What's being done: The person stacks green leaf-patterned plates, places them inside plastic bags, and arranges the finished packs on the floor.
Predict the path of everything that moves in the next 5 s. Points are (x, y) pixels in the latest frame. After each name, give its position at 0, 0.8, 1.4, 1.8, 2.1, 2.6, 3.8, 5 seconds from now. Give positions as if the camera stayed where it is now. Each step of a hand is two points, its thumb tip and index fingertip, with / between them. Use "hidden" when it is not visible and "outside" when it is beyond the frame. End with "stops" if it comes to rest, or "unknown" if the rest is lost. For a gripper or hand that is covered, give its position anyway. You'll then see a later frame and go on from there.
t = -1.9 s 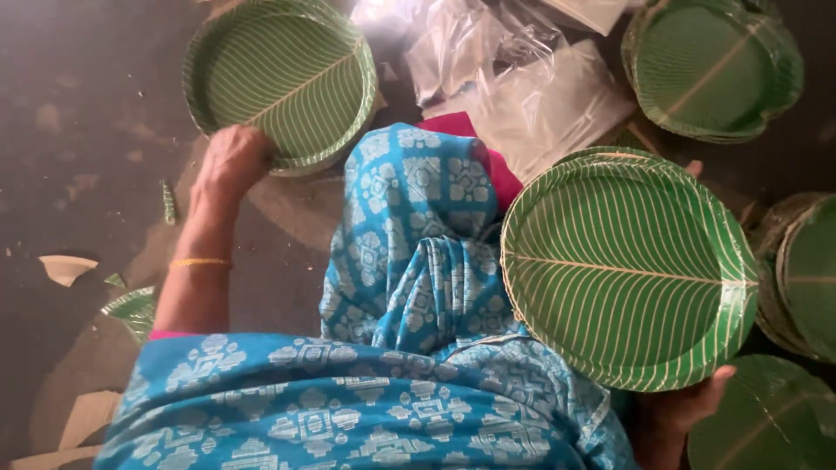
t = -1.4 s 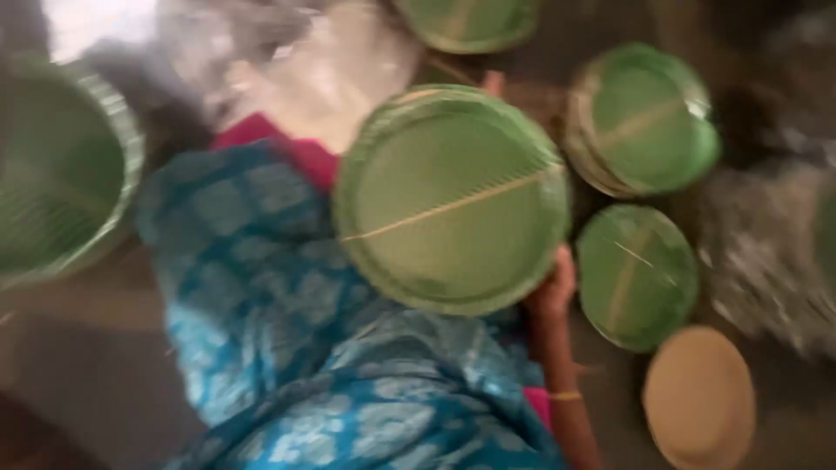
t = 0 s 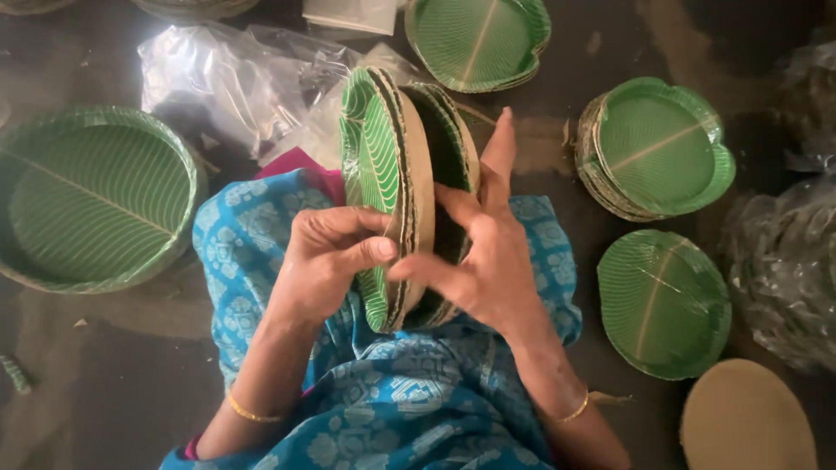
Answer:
stack of green leaf-patterned plates: (408, 198) (391, 197) (398, 195) (389, 195) (400, 197) (395, 202) (398, 188) (543, 254)
green leaf-patterned plate: (370, 196) (347, 188) (264, 197) (338, 184) (354, 186) (352, 190) hidden hidden
left hand: (390, 248)/(394, 228) (388, 247)/(390, 223) (241, 249)/(235, 231) (384, 247)/(372, 232) (401, 251)/(396, 241) (395, 256)/(393, 258) (421, 286)/(364, 191) (473, 239)/(472, 189)
right hand: (406, 242)/(424, 177) (373, 291)/(408, 192) (417, 250)/(428, 193) (385, 288)/(421, 197) (395, 290)/(419, 201) (401, 272)/(420, 215) (410, 239)/(425, 195) (599, 308)/(625, 277)

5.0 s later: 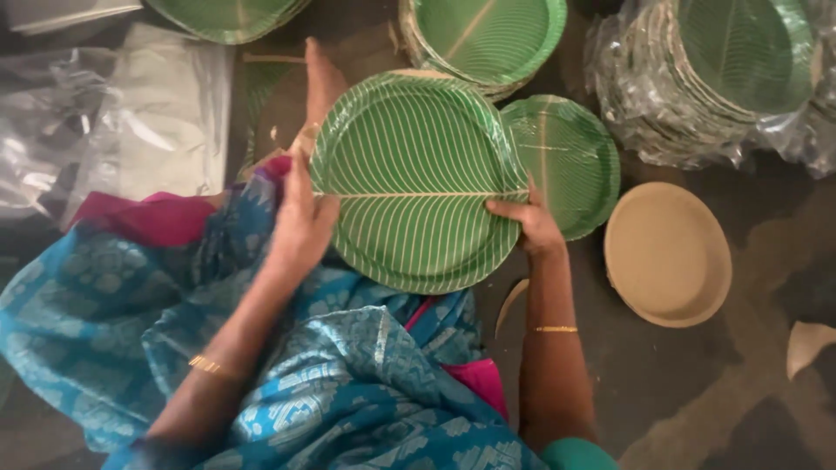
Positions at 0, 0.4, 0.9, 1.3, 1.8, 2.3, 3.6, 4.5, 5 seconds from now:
stack of green leaf-patterned plates: (418, 183) (420, 192) (435, 193) (438, 191) (432, 201) (408, 185) (363, 185) (331, 192) (327, 187)
left hand: (337, 203)/(307, 152) (324, 173)/(333, 151) (203, 85)/(218, 86) (328, 136)/(321, 127) (151, 73)/(161, 55) (336, 167)/(326, 151) (339, 187)/(336, 161) (295, 225)/(305, 219) (332, 251)/(314, 221)
right hand: (493, 209)/(510, 166) (483, 223)/(506, 155) (489, 228)/(509, 167) (488, 227)/(506, 168) (485, 233)/(508, 173) (476, 195)/(500, 130) (389, 76)/(366, 45) (322, 81)/(301, 50) (323, 74)/(299, 50)

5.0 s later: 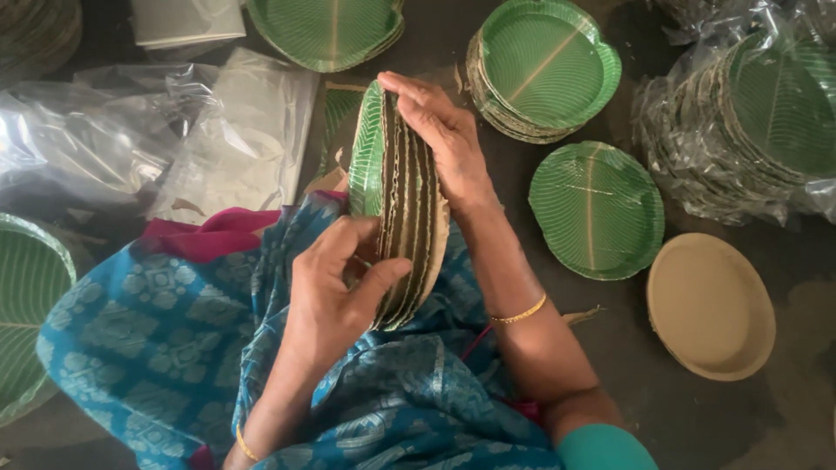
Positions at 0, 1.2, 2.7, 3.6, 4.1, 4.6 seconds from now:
stack of green leaf-patterned plates: (397, 202) (475, 254) (480, 257) (482, 258) (466, 243) (466, 243)
clear plastic bag: hidden (219, 153) (251, 149) (252, 126) (405, 191) (461, 197)
left hand: (397, 260)/(384, 231) (418, 232)/(400, 215) (321, 204)/(318, 202) (297, 179)/(296, 178) (482, 288)/(471, 230) (466, 354)/(474, 313)
right hand: (406, 104)/(385, 83) (515, 229)/(541, 172) (407, 274)/(425, 208) (406, 276)/(427, 209) (486, 236)/(454, 195) (562, 226)/(568, 219)

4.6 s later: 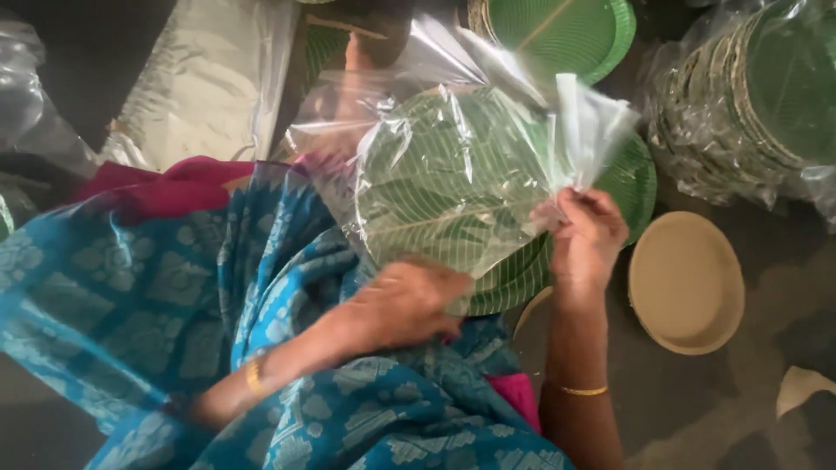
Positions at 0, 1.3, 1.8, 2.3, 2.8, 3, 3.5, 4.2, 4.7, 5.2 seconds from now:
clear plastic bag: (457, 157) (367, 178) (374, 181) (371, 179) (374, 184) (377, 191) (423, 194) (437, 108) (462, 65) (478, 96)
left hand: (453, 332)/(464, 289) (423, 284)/(438, 270) (417, 291)/(429, 285) (419, 304)/(420, 284) (442, 213)/(435, 214) (396, 177)/(398, 180) (480, 152)/(462, 141) (291, 102)/(301, 92) (346, 54)/(356, 12) (338, 120)/(339, 109)
right hand: (564, 197)/(571, 189) (464, 235)/(454, 232) (463, 190)/(458, 197) (454, 196)/(463, 205) (435, 233)/(447, 221) (457, 219)/(462, 217) (468, 197)/(554, 104) (571, 144)/(561, 103) (542, 132)/(551, 108) (547, 171)/(541, 154)

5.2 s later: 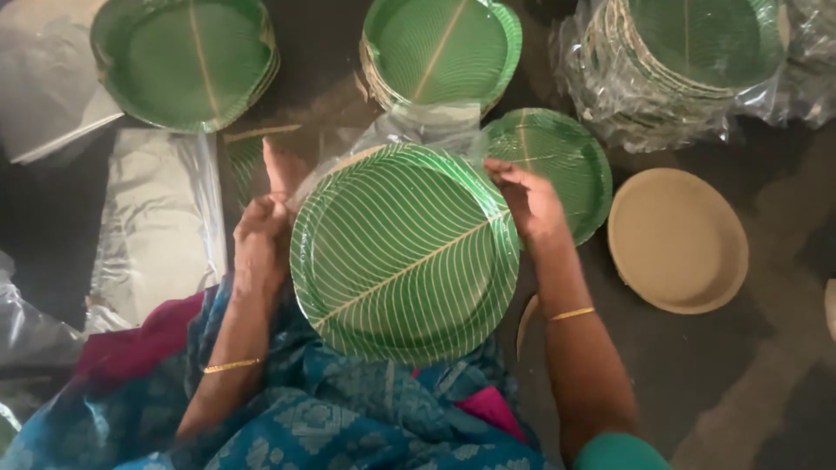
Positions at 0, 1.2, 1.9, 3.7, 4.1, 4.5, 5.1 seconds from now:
stack of green leaf-patterned plates: (405, 252) (424, 264) (422, 245) hidden hidden hidden hidden
clear plastic bag: (398, 144) (416, 225) (407, 226) hidden hidden hidden hidden
small stack of green leaf-patterned plates: hidden hidden hidden outside outside (265, 287) (458, 189)
left hand: (285, 212)/(283, 202) (325, 324)/(322, 326) (304, 346)/(302, 341) outside outside (295, 311)/(300, 287) (225, 381)/(243, 352)
right hand: (491, 183)/(480, 169) (543, 250)/(544, 253) (479, 270)/(481, 249) outside/(315, 468) (116, 464)/(84, 335) (345, 298)/(277, 230) (531, 212)/(538, 172)

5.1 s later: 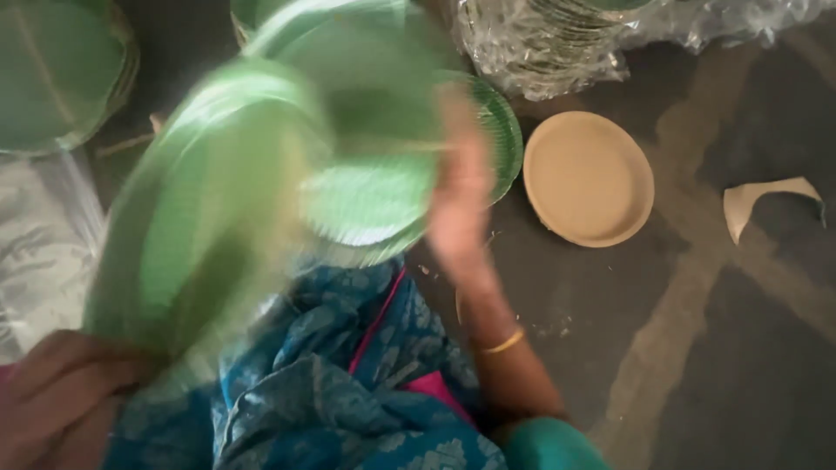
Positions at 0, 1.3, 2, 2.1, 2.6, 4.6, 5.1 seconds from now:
green leaf-patterned plate: (486, 137) (605, 184) (326, 185) (325, 188) (345, 208) hidden hidden
small stack of green leaf-patterned plates: (366, 131) (614, 177) (321, 188) (318, 191) (324, 226) hidden hidden
left hand: (129, 382)/(143, 347) (390, 129)/(396, 116) (339, 289)/(333, 277) (284, 246)/(265, 227) (234, 237)/(213, 223) outside outside
right hand: (449, 148)/(455, 100) (636, 250)/(678, 219) (397, 221)/(422, 145) (401, 224)/(402, 174) (392, 240)/(382, 214) unknown

